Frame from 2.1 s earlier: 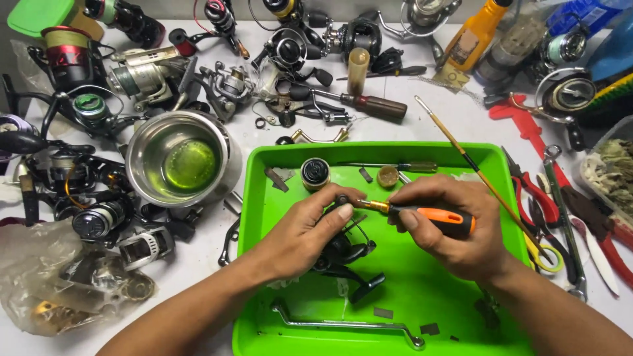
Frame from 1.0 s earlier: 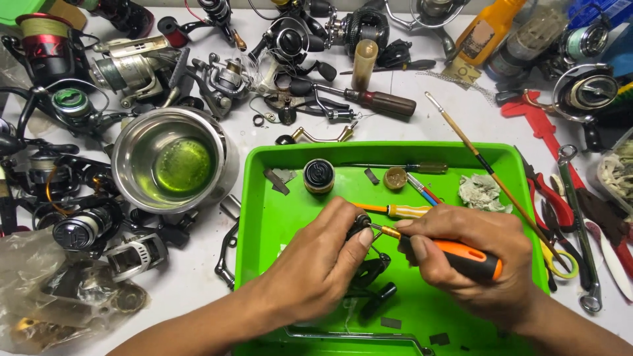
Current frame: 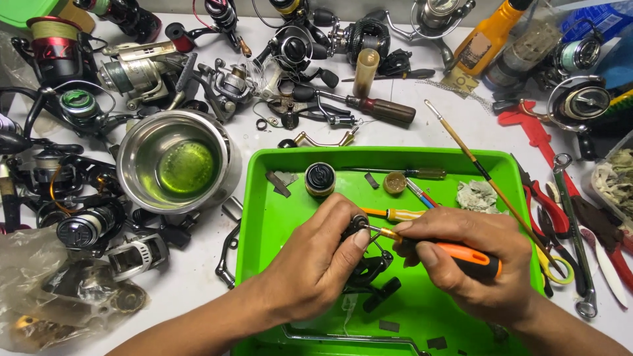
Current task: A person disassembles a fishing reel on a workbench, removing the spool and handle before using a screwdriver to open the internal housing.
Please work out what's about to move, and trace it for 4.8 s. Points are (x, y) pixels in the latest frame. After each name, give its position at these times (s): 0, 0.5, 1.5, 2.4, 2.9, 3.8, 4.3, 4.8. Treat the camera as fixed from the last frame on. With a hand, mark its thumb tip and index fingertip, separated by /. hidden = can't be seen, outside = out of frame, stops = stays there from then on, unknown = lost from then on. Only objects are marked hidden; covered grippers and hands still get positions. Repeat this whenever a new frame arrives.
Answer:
black spinning fishing reel: (363, 265) (365, 268) (352, 255) (359, 261) (361, 264) (364, 261) (364, 272) (364, 280)
screwdriver with black and orange handle: (447, 252) (450, 244) (433, 269) (410, 294) (428, 285) (419, 293) (449, 258) (458, 223)
left hand: (364, 235)/(360, 238) (368, 238)/(365, 237) (367, 235)/(356, 223) (366, 237)/(362, 223) (358, 234)/(360, 226) (365, 237)/(359, 235) (379, 252)/(362, 246) (397, 288)/(370, 257)
right hand: (420, 247)/(403, 233) (425, 247)/(405, 229) (400, 260)/(389, 239) (381, 268)/(378, 248) (397, 269)/(407, 248) (386, 272)/(392, 262) (409, 252)/(417, 253) (434, 224)/(425, 229)

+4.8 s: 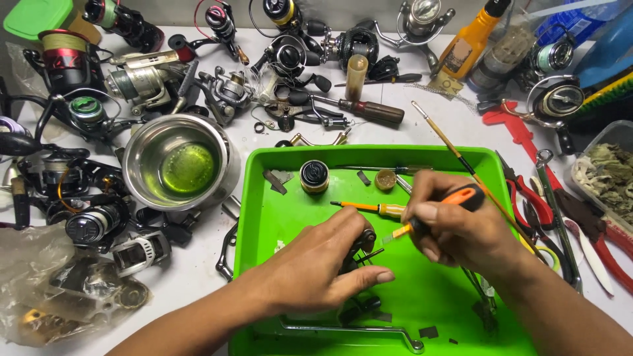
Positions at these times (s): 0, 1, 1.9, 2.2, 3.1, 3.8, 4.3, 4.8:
black spinning fishing reel: (356, 269) (352, 263) (353, 268) (355, 274) (352, 282) (351, 277) (346, 264) (349, 264)
screwdriver with black and orange handle: (440, 211) (402, 287) (416, 271) (427, 252) (415, 273) (428, 257) (425, 241) (422, 238)
left hand: (387, 275)/(361, 248) (363, 246)/(351, 238) (366, 250)/(350, 245) (367, 254)/(349, 248) (367, 249)/(350, 251) (361, 243)/(345, 245) (350, 230)/(337, 234) (352, 232)/(340, 236)
right hand: (418, 211)/(412, 218) (375, 259)/(379, 257) (379, 247)/(394, 257) (383, 243)/(396, 251) (372, 250)/(392, 261) (388, 236)/(394, 224) (397, 240)/(387, 229) (393, 237)/(387, 227)

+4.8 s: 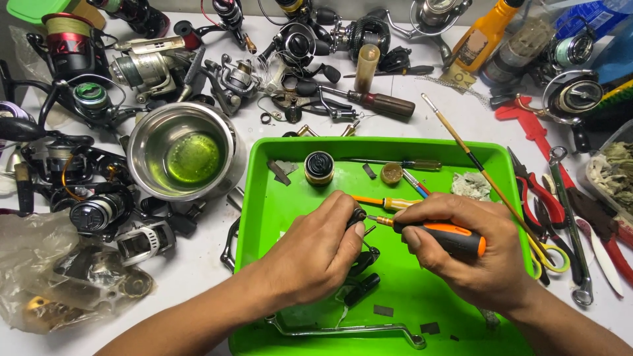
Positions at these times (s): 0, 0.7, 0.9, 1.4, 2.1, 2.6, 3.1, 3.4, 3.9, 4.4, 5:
black spinning fishing reel: (358, 259) (358, 260) (360, 269) (359, 267) (364, 276) (363, 272) (364, 270) (364, 269) (363, 269) (364, 265) (364, 264)
screwdriver with black and orange handle: (436, 234) (433, 230) (412, 215) (428, 233) (343, 203) (399, 183) (446, 248) (440, 249) (436, 251) (421, 263) (420, 264)
left hand: (363, 226)/(350, 230) (365, 227)/(353, 231) (369, 231)/(359, 232) (361, 223)/(345, 235) (362, 232)/(352, 248) (368, 233)/(354, 236) (370, 232)/(355, 237) (369, 231)/(354, 236) (373, 236)/(354, 236) (376, 239)/(354, 236) (375, 234)/(352, 236)
right hand: (406, 232)/(399, 222) (399, 223)/(397, 221) (372, 209)/(396, 223) (387, 218)/(392, 226) (348, 216)/(358, 217) (359, 192)/(398, 207) (415, 244)/(402, 233) (409, 245)/(396, 235) (406, 247)/(395, 234) (389, 258)/(372, 221) (395, 256)/(375, 221)

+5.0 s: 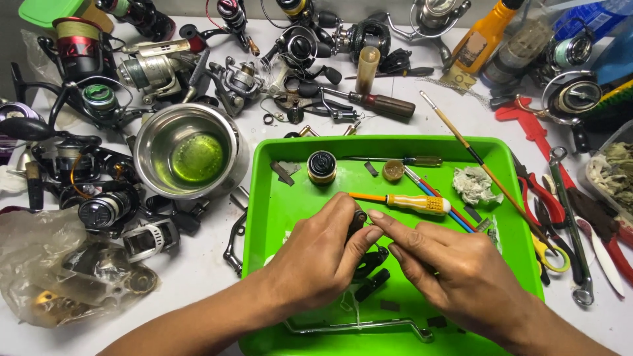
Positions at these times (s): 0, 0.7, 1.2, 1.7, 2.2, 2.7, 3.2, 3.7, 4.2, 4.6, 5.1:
black spinning fishing reel: (365, 260) (370, 271) (365, 274) (369, 278) (370, 280) (369, 277) (360, 267) (393, 238) (379, 273) (383, 267) (369, 234)
screwdriver with black and orange handle: (420, 260) (419, 264) (418, 267) (419, 269) (427, 275) (435, 252) (439, 234) (454, 227) (437, 269) (434, 264) (437, 273)
left hand: (376, 231)/(353, 233) (383, 243)/(363, 241) (377, 238)/(359, 243) (379, 240)/(360, 246) (387, 252)/(365, 249) (382, 239)/(360, 243) (352, 213)/(356, 240) (369, 231)/(379, 229) (370, 250)/(377, 255) (375, 250)/(391, 248) (385, 263)/(392, 245)
right hand: (395, 253)/(376, 218) (411, 269)/(381, 230) (395, 256)/(373, 226) (397, 255)/(377, 227) (406, 270)/(379, 234) (409, 249)/(398, 210) (418, 235)/(409, 214) (425, 234)/(422, 204) (416, 271)/(400, 249) (412, 262)/(400, 237) (415, 277)/(402, 255)

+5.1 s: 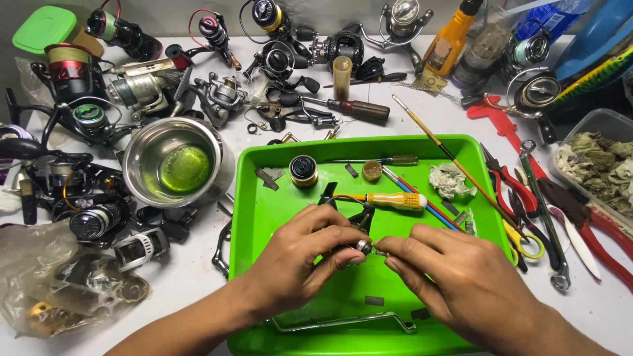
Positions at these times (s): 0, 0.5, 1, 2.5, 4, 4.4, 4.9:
black spinning fishing reel: (344, 229) (330, 231) (335, 274) (354, 257) (340, 242) (350, 231) (349, 268)
screwdriver with black and orange handle: (410, 263) (398, 268) (396, 280) (402, 270) (395, 277) (422, 241) (391, 268)
left hand: (359, 256)/(366, 239) (354, 262)/(354, 242) (350, 287)/(344, 268) (354, 271)/(359, 253) (359, 269)/(351, 255) (358, 258)/(357, 243) (341, 252)/(352, 252)
right hand: (391, 269)/(378, 249) (379, 273)/(363, 252) (369, 288)/(361, 281) (377, 274)/(368, 263) (368, 280)/(366, 274) (402, 240)/(393, 224) (369, 261)/(362, 245)

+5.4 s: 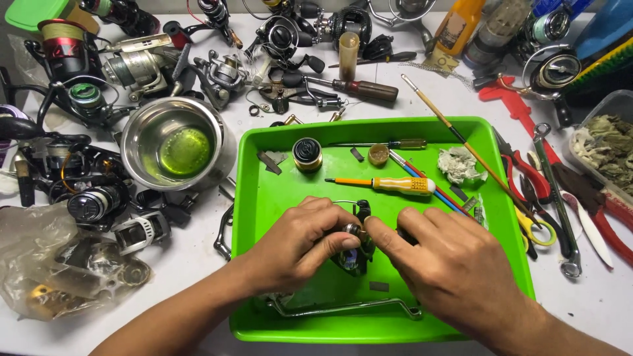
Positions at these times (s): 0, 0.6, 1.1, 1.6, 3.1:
black spinning fishing reel: (352, 245) (344, 268) (329, 296) (353, 271) (351, 269)
screwdriver with black and orange handle: (408, 236) (396, 243) (398, 268) (402, 237) (421, 224)
left hand: (354, 240)/(357, 231) (358, 239)/(356, 248) (364, 275)/(350, 281) (352, 242)/(367, 245) (316, 233)/(336, 243)
right hand: (390, 243)/(366, 223) (359, 247)/(376, 225) (363, 270)/(395, 264) (374, 238)/(375, 220) (403, 226)/(402, 208)

